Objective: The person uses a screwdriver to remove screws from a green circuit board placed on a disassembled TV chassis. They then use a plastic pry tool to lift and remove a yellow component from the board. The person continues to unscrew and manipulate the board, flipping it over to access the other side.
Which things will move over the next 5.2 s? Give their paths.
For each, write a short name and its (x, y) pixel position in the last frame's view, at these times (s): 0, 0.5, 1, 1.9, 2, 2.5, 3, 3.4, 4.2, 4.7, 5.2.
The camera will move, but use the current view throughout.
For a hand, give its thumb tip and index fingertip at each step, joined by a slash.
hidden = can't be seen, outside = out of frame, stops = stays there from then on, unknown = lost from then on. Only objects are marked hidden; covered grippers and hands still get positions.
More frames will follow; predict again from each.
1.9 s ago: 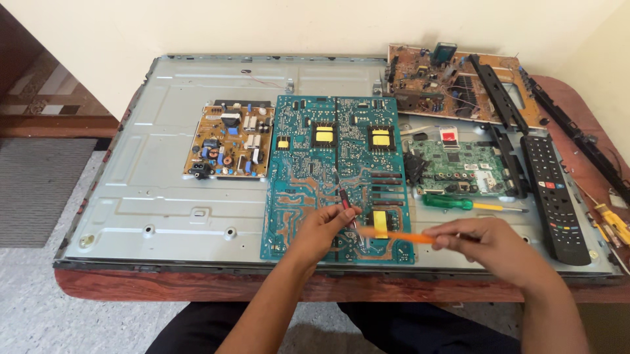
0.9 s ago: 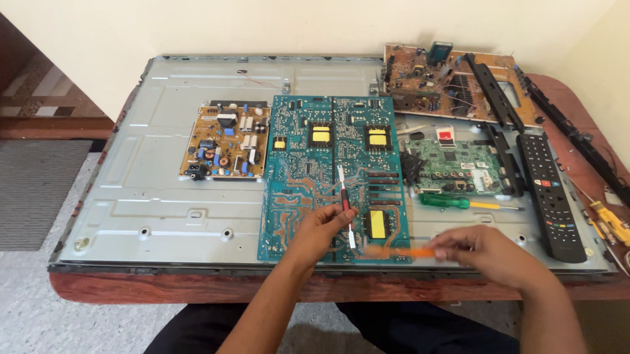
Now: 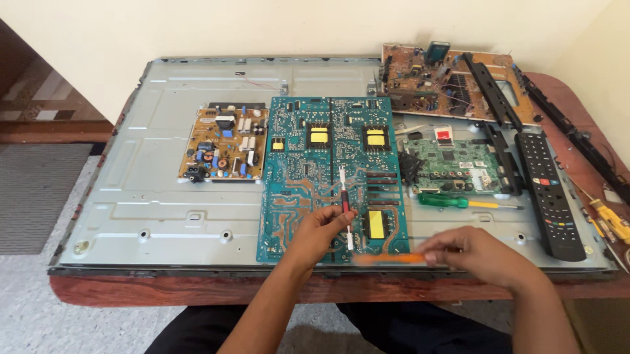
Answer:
orange toothbrush: (408, 258) (463, 241) (460, 233) stops
red and black metal pry tool: (345, 202) (350, 203) (356, 214) (375, 224) (372, 216) (410, 222) (376, 227) (381, 236) (369, 228) (371, 228) (379, 232)
left hand: (352, 213)/(355, 217) (356, 218)/(353, 221) (365, 234)/(353, 227) (358, 256)/(361, 231) (357, 256)/(359, 228) (353, 254)/(349, 222) (350, 245)/(345, 214) (354, 249)/(350, 217) (354, 247)/(349, 215) (358, 252)/(353, 217) (361, 256)/(354, 220)
right hand: (424, 255)/(416, 251) (479, 247)/(477, 240) (375, 226)/(376, 213) (374, 235)/(375, 222) (369, 234)/(367, 224) (388, 234)/(393, 223) (367, 236)/(373, 225) (376, 236)/(379, 232) (368, 237)/(370, 229) (371, 239)/(370, 228) (374, 240)/(379, 233)

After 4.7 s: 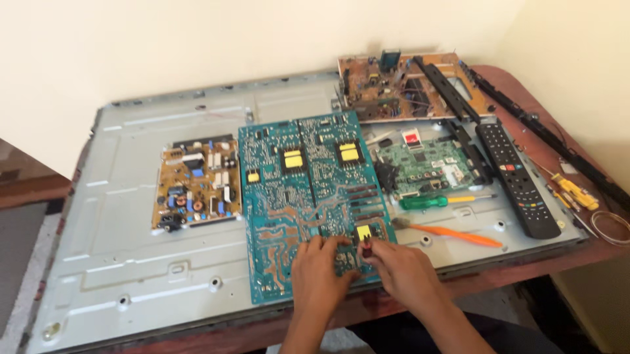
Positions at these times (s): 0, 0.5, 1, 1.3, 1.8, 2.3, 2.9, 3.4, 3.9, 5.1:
red and black metal pry tool: (366, 249) (375, 252) (372, 252) (380, 243) (426, 223) (402, 251) (404, 256) (391, 257) (401, 251) (391, 259)
left hand: (358, 277)/(346, 240) (361, 280)/(347, 243) (361, 284)/(347, 246) (361, 282)/(346, 246) (362, 282)/(346, 243) (355, 282)/(336, 228) stops
right hand: (368, 261)/(366, 249) (372, 262)/(376, 253) (373, 263)/(375, 251) (374, 262)/(377, 246) (405, 233)/(407, 227) (384, 262)/(385, 257) (379, 262)/(380, 259) (377, 258)/(381, 257) (378, 260)/(379, 258) (378, 263)/(375, 261)

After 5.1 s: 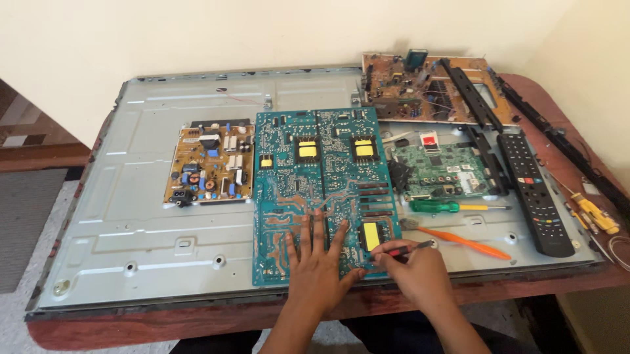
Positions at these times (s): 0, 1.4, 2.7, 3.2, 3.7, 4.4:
large teal-green circuit board: (325, 191) (325, 191) (325, 200) (323, 200) (322, 197) (308, 174)
red and black metal pry tool: (397, 253) (394, 247) (411, 235) (409, 235) (421, 240) hidden
left hand: (366, 272)/(345, 218) (366, 270)/(347, 215) (291, 216)/(262, 204) (251, 213)/(260, 210) (250, 217)/(260, 212) (213, 147)/(209, 157)
right hand: (383, 255)/(381, 253) (384, 250)/(383, 251) (393, 231)/(398, 214) (393, 237)/(397, 225) (395, 239)/(409, 230) (344, 297)/(354, 284)

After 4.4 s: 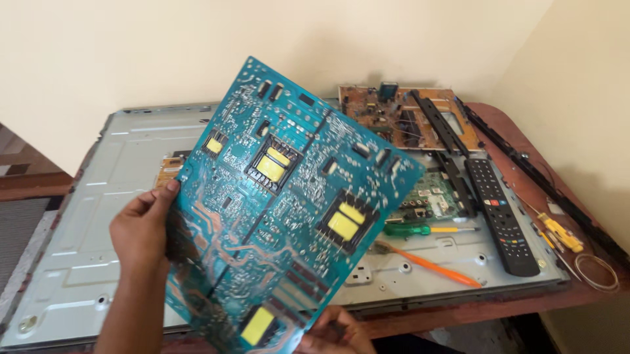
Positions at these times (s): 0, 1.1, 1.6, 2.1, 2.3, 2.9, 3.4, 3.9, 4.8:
large teal-green circuit board: (271, 211) (276, 253) (276, 246) (278, 249) (276, 253) (275, 254) (281, 246) (294, 250) (294, 250)
red and black metal pry tool: hidden hidden hidden (276, 327) (307, 306) (391, 250) (329, 270) (218, 277) (184, 288)
left hand: (172, 184)/(169, 194) (264, 186)/(245, 186) (259, 184)/(246, 181) (222, 209)/(209, 188) (162, 259)/(158, 254) (193, 288)/(182, 284) (193, 291)/(187, 271) (190, 320)/(183, 307) (194, 309)/(185, 297)
right hand: (309, 339)/(321, 323) (272, 314)/(267, 313) (272, 318)/(265, 327) (271, 335)/(263, 335) (387, 253)/(374, 259) (382, 245)/(370, 253) (315, 279)/(313, 261) (207, 290)/(204, 282) (188, 293)/(182, 285)

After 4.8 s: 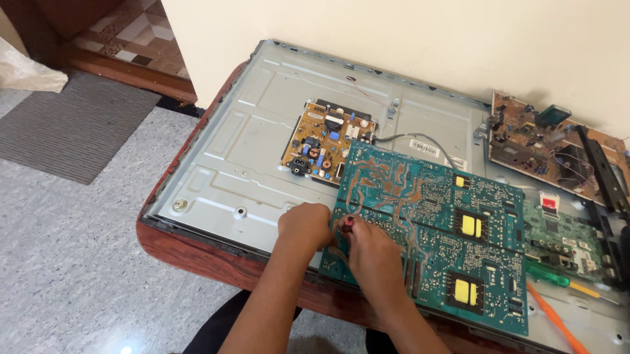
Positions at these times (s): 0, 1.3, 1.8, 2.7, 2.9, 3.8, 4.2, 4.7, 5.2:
left hand: (332, 246)/(324, 232) (339, 241)/(330, 230) (334, 242)/(326, 230) (329, 227)/(326, 232) (328, 227)/(323, 228) (331, 229)/(325, 228) (329, 227)/(325, 226) (330, 229)/(322, 225) (327, 224)/(324, 228)
right hand: (349, 230)/(347, 221) (360, 241)/(353, 226) (357, 236)/(358, 223) (351, 231)/(352, 219) (349, 232)/(348, 222) (352, 232)/(350, 222) (354, 234)/(350, 225) (351, 232)/(352, 220) (349, 230)/(347, 221)

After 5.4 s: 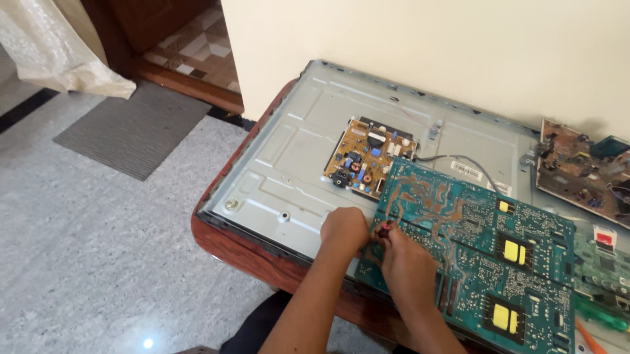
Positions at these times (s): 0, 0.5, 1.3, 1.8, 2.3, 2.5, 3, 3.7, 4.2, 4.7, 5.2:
red and black metal pry tool: (383, 230) (402, 232) (398, 269) (389, 275) (384, 278) (389, 274) (385, 274) (388, 278) (403, 273) (408, 252) (400, 255)
right hand: (384, 237)/(383, 230) (388, 238)/(393, 231) (384, 263)/(385, 248) (371, 262)/(376, 255) (370, 264)/(371, 257) (372, 262)/(376, 255) (371, 261)/(372, 254) (372, 260)/(373, 254) (384, 264)/(384, 255) (388, 249)/(393, 240) (382, 249)/(385, 244)

